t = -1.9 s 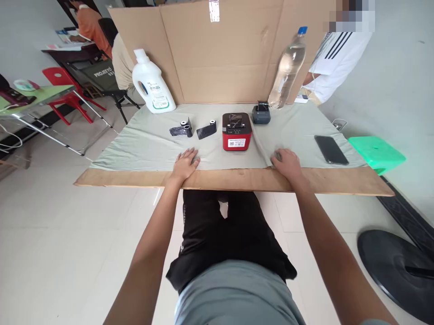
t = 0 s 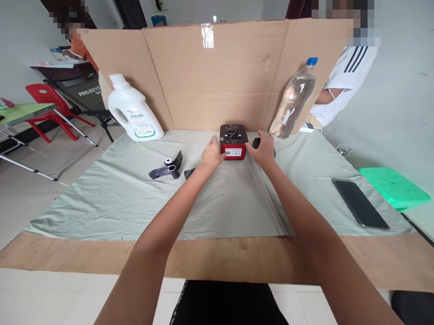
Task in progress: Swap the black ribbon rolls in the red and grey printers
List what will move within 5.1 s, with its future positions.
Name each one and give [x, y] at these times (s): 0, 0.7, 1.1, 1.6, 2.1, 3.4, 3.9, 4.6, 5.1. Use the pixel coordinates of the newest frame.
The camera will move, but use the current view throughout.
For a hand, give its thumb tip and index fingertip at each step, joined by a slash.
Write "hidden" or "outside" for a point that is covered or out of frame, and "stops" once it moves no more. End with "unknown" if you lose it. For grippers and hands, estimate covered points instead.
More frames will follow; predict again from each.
grey printer: [258, 143] [247, 173] [238, 188] stops
left hand: [224, 157]/[218, 140] [231, 196]/[229, 180] [225, 195]/[227, 182] [222, 197]/[228, 189] [221, 199]/[227, 192] [219, 198]/[221, 179] [218, 203]/[228, 189] [218, 200]/[227, 188] [221, 199]/[224, 181]
right hand: [247, 148]/[257, 134] [241, 189]/[263, 173] [228, 204]/[251, 187] [228, 206]/[251, 189] [227, 205]/[250, 188] [228, 206]/[255, 182] stops

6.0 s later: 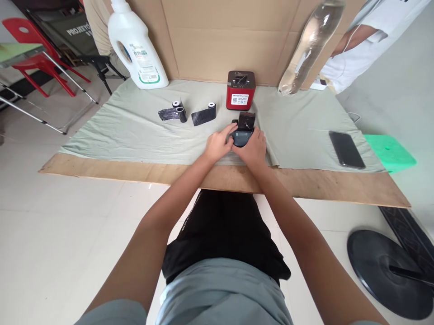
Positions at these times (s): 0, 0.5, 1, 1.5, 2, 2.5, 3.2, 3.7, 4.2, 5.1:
left hand: [228, 138]/[236, 123] [231, 129]/[243, 110] [231, 122]/[235, 111] [236, 127]/[241, 122] [233, 131]/[237, 115] [235, 128]/[237, 113] [230, 130]/[230, 132] [224, 138]/[233, 133] [227, 141]/[232, 132] [225, 132]/[230, 123]

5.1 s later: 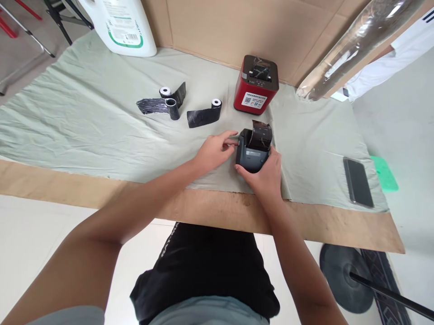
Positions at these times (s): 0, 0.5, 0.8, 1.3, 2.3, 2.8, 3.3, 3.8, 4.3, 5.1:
black ribbon roll: hidden hidden [255, 142] [255, 143] [227, 111] [223, 107] [228, 125] [231, 127] [227, 129] [224, 110]
left hand: [230, 147]/[238, 133] [231, 148]/[244, 132] [233, 151]/[251, 150] [235, 158]/[251, 161] [228, 118]/[220, 108] [221, 111]/[219, 110] [231, 140]/[229, 101] [235, 142]/[228, 98] [228, 141]/[227, 105] [226, 120]/[220, 109]
right hand: [237, 166]/[266, 144] [282, 148]/[270, 139] [288, 119]/[266, 119] [260, 141]/[255, 139] [230, 114]/[229, 113] [224, 112]/[223, 109] [225, 123]/[231, 130] [234, 124]/[240, 127] [228, 120]/[231, 117] [226, 121]/[222, 114]

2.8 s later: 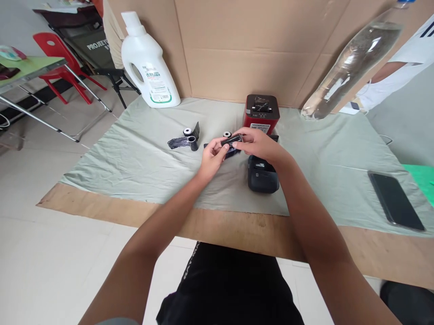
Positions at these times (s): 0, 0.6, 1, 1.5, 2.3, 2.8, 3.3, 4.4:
black ribbon roll: [231, 142] [236, 155] [239, 156] [237, 156] [233, 142] [207, 127] [213, 128] [211, 133]
black ribbon roll: [227, 135] [227, 135] [227, 135] [227, 135] [227, 135] [227, 135] [227, 135] [258, 152]
left hand: [230, 144]/[228, 142] [241, 165]/[236, 136] [244, 167]/[235, 135] [239, 165]/[235, 138] [235, 150]/[229, 142] [211, 131]/[205, 126] [215, 137]/[216, 122] [256, 159]/[246, 143]
right hand: [233, 145]/[232, 142] [234, 153]/[240, 157] [242, 151]/[247, 153] [236, 150]/[239, 147] [235, 150]/[232, 145] [260, 115]/[255, 114] [276, 100]/[271, 100] [254, 149]/[261, 156]

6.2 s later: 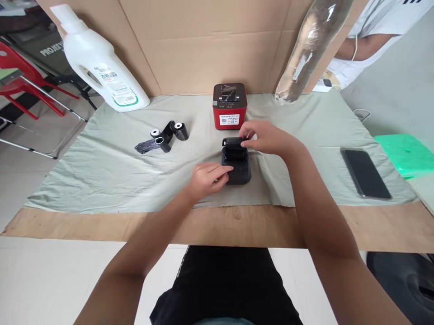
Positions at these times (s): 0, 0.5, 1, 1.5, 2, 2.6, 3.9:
red printer: [230, 106] [230, 106] [230, 106] [230, 106] [230, 106] [228, 106] [229, 158]
grey printer: [237, 164] [237, 164] [237, 167] [234, 167] [267, 119] [272, 115] [272, 115]
left hand: [225, 171]/[233, 171] [221, 164]/[224, 147] [219, 167]/[228, 147] [222, 180]/[232, 186] [225, 183]/[232, 191] [216, 119]/[222, 99] [200, 171]/[214, 159]
right hand: [244, 144]/[241, 141] [246, 157]/[245, 148] [243, 160]/[245, 154] [221, 164]/[239, 146] [253, 120]/[272, 101] [225, 112]/[245, 94] [250, 160]/[243, 151]

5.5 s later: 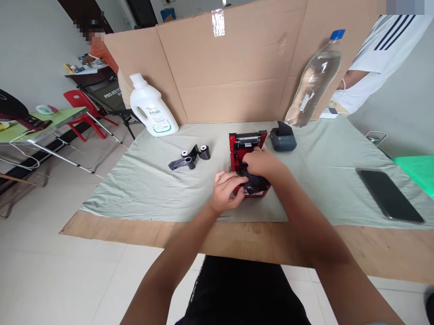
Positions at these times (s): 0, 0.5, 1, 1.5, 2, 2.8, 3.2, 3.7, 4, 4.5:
black ribbon roll: [250, 172] [246, 164] [224, 160] [221, 159] [221, 166] [206, 163] [195, 163] [215, 173] [218, 175] [203, 164]
left hand: [241, 186]/[246, 180] [229, 180]/[234, 180] [221, 168]/[218, 160] [222, 168]/[214, 160] [229, 176]/[215, 155] [214, 164]/[203, 156] [189, 157]/[196, 164] [206, 166]/[207, 174] [207, 164]/[205, 171] [204, 167]/[201, 159]
right hand: [248, 167]/[247, 169] [253, 170]/[249, 164] [226, 166]/[223, 162] [225, 162]/[219, 155] [232, 165]/[227, 162] [229, 151]/[237, 159] [254, 129]/[261, 140] [255, 135]/[258, 144] [259, 131]/[262, 140] [266, 126]/[270, 138]

